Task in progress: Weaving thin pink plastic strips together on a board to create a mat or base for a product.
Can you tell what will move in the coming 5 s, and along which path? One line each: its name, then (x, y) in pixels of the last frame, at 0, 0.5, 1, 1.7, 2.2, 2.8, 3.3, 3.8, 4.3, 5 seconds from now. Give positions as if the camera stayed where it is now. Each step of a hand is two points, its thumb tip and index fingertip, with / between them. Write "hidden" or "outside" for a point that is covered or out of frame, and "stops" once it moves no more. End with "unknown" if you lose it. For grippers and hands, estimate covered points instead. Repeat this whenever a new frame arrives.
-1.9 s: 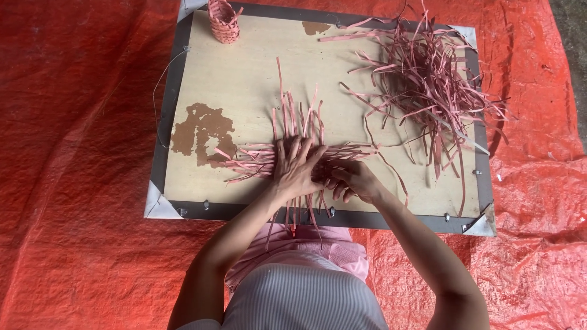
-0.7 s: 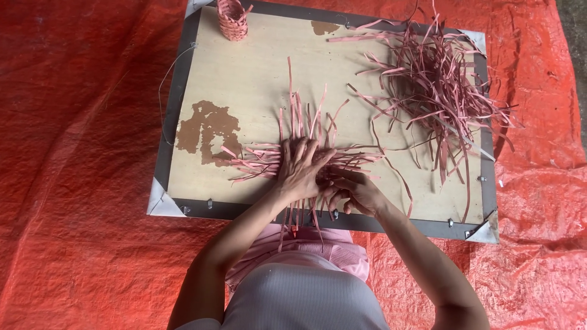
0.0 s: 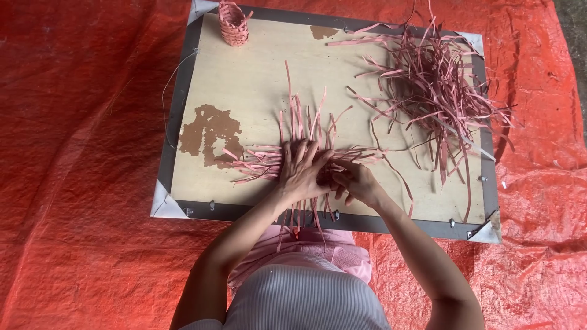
left hand: (329, 190)/(333, 151) (335, 188)/(331, 151) (333, 183)/(326, 157) (331, 185)/(323, 144) (330, 185)/(317, 145) (333, 184)/(325, 146) stops
right hand: (333, 177)/(332, 163) (336, 174)/(331, 163) (330, 159)/(324, 148) (329, 164)/(323, 156) (330, 162)/(324, 152) (335, 170)/(328, 159) (333, 178)/(326, 168) (334, 175)/(327, 169) (336, 187)/(327, 180) (332, 178)/(326, 162)

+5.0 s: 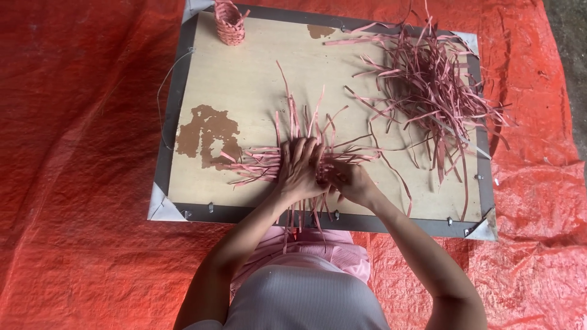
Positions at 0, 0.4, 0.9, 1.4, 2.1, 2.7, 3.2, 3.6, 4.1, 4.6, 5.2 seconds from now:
pink woven mat: (306, 165) (305, 164) (306, 165) (303, 167) (304, 171) (304, 168) (301, 168) (301, 167) (306, 168) (296, 155) (301, 149)
left hand: (330, 180)/(322, 145) (337, 187)/(322, 147) (333, 185)/(324, 148) (320, 152)/(336, 151) (333, 142)/(330, 145) (329, 194)/(333, 197) (330, 197)/(328, 196) (336, 200)/(330, 196) (304, 149)/(307, 144) (286, 159)/(286, 150) (300, 118)/(305, 112)
right hand: (331, 178)/(325, 162) (333, 165)/(332, 159) (332, 178)/(326, 157) (331, 181)/(327, 159) (329, 177)/(327, 159) (333, 173)/(327, 158) (333, 169)/(329, 161) (331, 165)/(329, 159) (341, 178)/(347, 184) (329, 166)/(332, 156) (341, 144)/(338, 141)

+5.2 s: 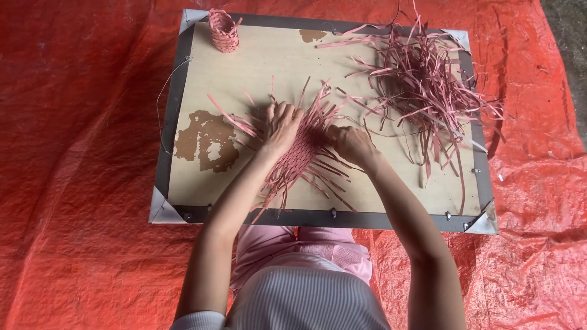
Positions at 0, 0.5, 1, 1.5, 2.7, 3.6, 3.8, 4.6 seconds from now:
left hand: (295, 119)/(299, 114) (290, 126)/(296, 121) (288, 121)/(289, 120) (295, 119)/(290, 121) (293, 123)/(287, 125) (296, 124)/(293, 126) stops
right hand: (336, 144)/(333, 141) (329, 138)/(319, 128) (328, 143)/(324, 132) (327, 139)/(325, 135) (316, 155)/(320, 149) (317, 155)/(315, 151) (321, 153)/(318, 153) (313, 145)/(300, 123)

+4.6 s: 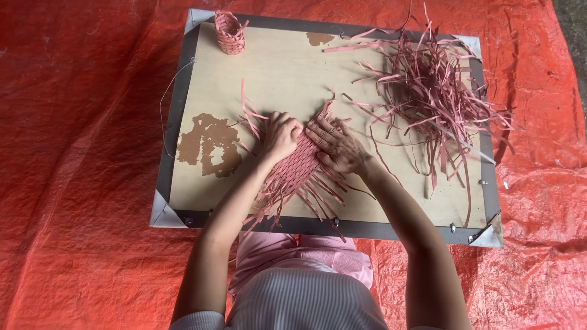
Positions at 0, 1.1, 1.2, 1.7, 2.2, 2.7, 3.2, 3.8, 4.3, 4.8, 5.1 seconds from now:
left hand: (299, 131)/(298, 131) (262, 165)/(266, 144) (271, 165)/(268, 149) (290, 165)/(272, 139) (284, 161)/(275, 144) (294, 154)/(289, 136) (304, 154)/(300, 139) (303, 152)/(294, 139) (307, 153)/(294, 140) (285, 147)/(280, 136) (252, 156)/(252, 142)
right hand: (319, 153)/(306, 130) (306, 152)/(311, 128) (308, 145)/(308, 128) (316, 143)/(313, 128) (310, 131)/(310, 127) (311, 133)/(307, 131) (318, 141)/(313, 135) (318, 146)/(317, 136) (316, 147)/(311, 137) (372, 115)/(370, 106) (446, 102)/(461, 88)

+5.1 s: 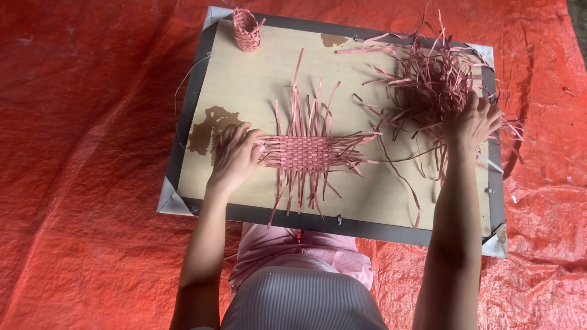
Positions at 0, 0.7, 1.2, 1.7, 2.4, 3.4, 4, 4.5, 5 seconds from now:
thin pink plastic strip: hidden (476, 106) (533, 76) (482, 89) hidden hidden hidden hidden hidden
thin pink plastic strip: hidden hidden hidden hidden hidden hidden (442, 144) (479, 123) (522, 117)
left hand: (259, 149)/(260, 135) (259, 158)/(265, 147) (273, 153)/(278, 144) (281, 158)/(285, 149) (275, 161)/(278, 150) (275, 164)/(278, 153) (260, 161)/(263, 149) (338, 191)/(346, 179) (400, 193)/(411, 184)
right hand: (454, 107)/(470, 94) (462, 114)/(456, 109) (526, 79)/(533, 83) (486, 94)/(484, 86) (450, 111)/(449, 111) (467, 102)/(464, 83) (445, 155)/(448, 171) (506, 114)/(499, 111) (557, 101)/(562, 97)

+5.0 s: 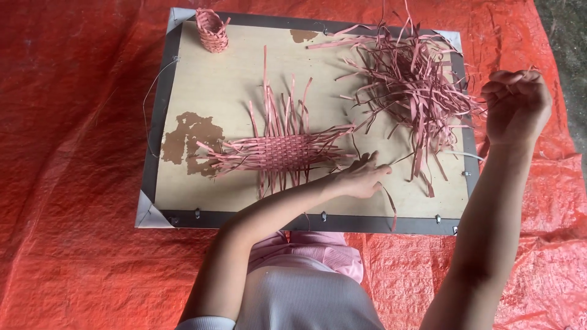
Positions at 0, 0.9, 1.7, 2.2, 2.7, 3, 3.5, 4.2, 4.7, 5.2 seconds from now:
thin pink plastic strip: (486, 101) (310, 107) (290, 135) (300, 135) (301, 138) (302, 139) (325, 113) (308, 119) stops
left hand: (379, 184)/(389, 174) (271, 110)/(276, 127) (270, 138)/(263, 140) (292, 144)/(292, 130) (297, 153)/(295, 137) (286, 134)/(287, 129) (315, 122)/(314, 117) (306, 118)/(308, 118) (293, 118)/(301, 116) (300, 123)/(309, 122)
right hand: (517, 83)/(521, 79) (351, 103)/(338, 104) (309, 144)/(305, 142) (317, 142)/(312, 139) (316, 143)/(311, 141) (322, 142)/(314, 134) (332, 126)/(330, 123) (320, 125)/(309, 121) (315, 124)/(314, 126) (308, 128)/(308, 116)

